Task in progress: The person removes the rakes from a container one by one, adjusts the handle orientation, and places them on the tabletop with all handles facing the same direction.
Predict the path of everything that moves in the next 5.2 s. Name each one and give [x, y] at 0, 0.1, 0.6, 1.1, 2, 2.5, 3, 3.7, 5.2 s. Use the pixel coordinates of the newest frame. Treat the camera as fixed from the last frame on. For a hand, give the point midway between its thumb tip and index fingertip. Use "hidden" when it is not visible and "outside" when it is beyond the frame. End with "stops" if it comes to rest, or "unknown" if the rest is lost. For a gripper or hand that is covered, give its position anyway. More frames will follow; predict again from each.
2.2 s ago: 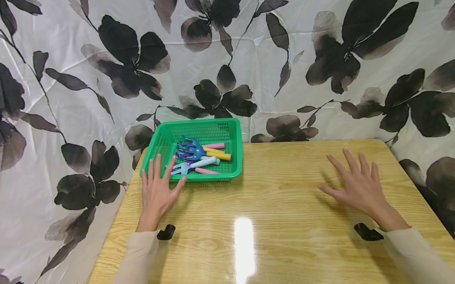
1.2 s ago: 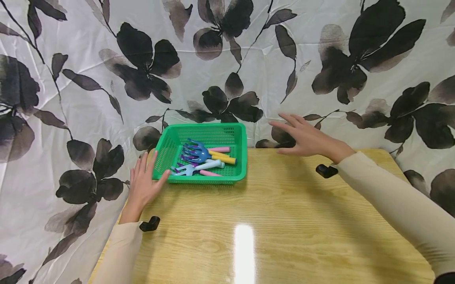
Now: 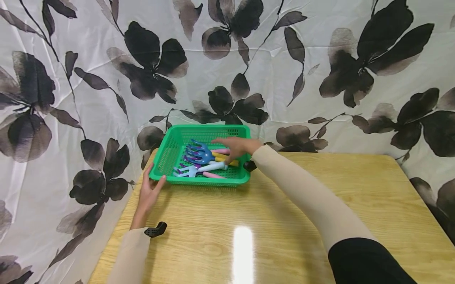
blue rake with yellow handle: [213, 157] [213, 157] [213, 157] [213, 158] [216, 146] [247, 133] [291, 139] [344, 160] [365, 178]
right hand: [223, 153] [222, 155] [227, 160] [226, 161] [229, 149] [259, 140] [303, 148] [352, 169] [373, 186]

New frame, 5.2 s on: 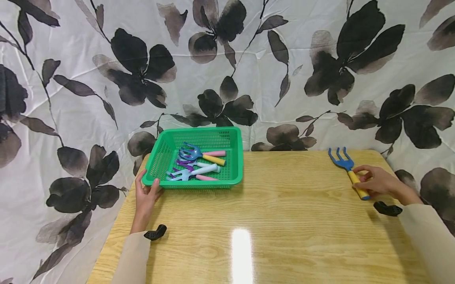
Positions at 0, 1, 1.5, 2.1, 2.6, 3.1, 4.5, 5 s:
blue rake with yellow handle: [203, 156] [203, 156] [203, 156] [203, 156] [203, 156] [201, 155] [200, 148] [208, 136]
right hand: [359, 179] [327, 135] [287, 123] [233, 124] [209, 138] [207, 152] [208, 151] [217, 140]

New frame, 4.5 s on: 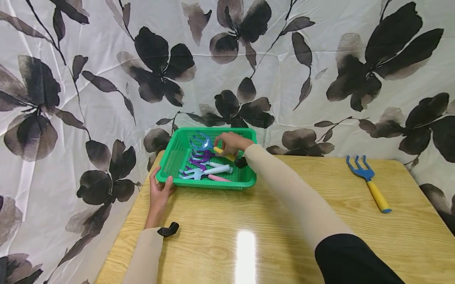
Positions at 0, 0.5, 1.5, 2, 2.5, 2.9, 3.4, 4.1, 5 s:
blue rake with yellow handle: [214, 148] [224, 137] [296, 141] [328, 155] [345, 163] [351, 171] [350, 175] [351, 177] [349, 173]
right hand: [223, 151] [233, 141] [303, 148] [332, 161] [348, 170] [354, 176] [352, 181] [352, 181] [345, 161]

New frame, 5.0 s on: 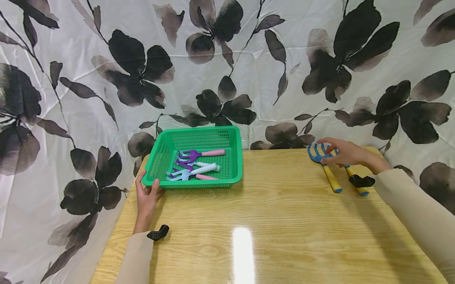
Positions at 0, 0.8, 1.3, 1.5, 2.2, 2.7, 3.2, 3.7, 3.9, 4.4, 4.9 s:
purple rake with pink handle: [202, 155] [202, 155] [202, 155] [202, 155] [202, 155] [202, 155] [200, 156] [200, 157] [201, 156] [198, 147] [207, 135]
right hand: [324, 152] [276, 132] [241, 132] [231, 133] [210, 143] [208, 153] [212, 158] [212, 158] [213, 157] [210, 149] [220, 138]

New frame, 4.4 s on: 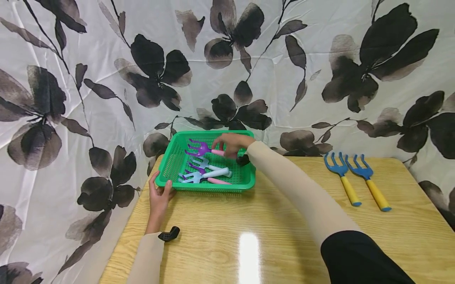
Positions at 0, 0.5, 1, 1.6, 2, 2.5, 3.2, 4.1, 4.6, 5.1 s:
purple rake with pink handle: [211, 151] [221, 140] [249, 134] [293, 143] [313, 161] [323, 172] [322, 177] [323, 179] [319, 181] [319, 181]
right hand: [223, 153] [234, 143] [263, 140] [305, 150] [324, 168] [331, 179] [329, 184] [328, 176] [311, 157] [280, 146]

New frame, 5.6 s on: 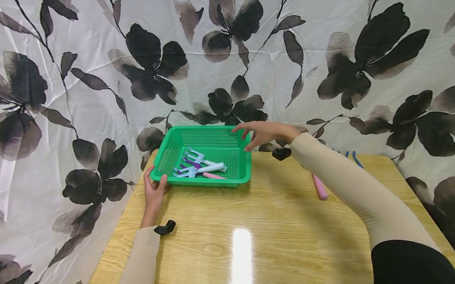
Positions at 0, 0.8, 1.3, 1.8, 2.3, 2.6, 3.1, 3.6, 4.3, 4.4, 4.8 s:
pale blue rake: [199, 170] [199, 170] [199, 170] [199, 171] [199, 171] [199, 171] [199, 160] [209, 146] [282, 149] [292, 149] [330, 159]
right hand: [243, 141] [209, 154] [204, 166] [205, 170] [208, 170] [208, 170] [208, 161] [221, 149] [295, 154] [306, 155] [344, 166]

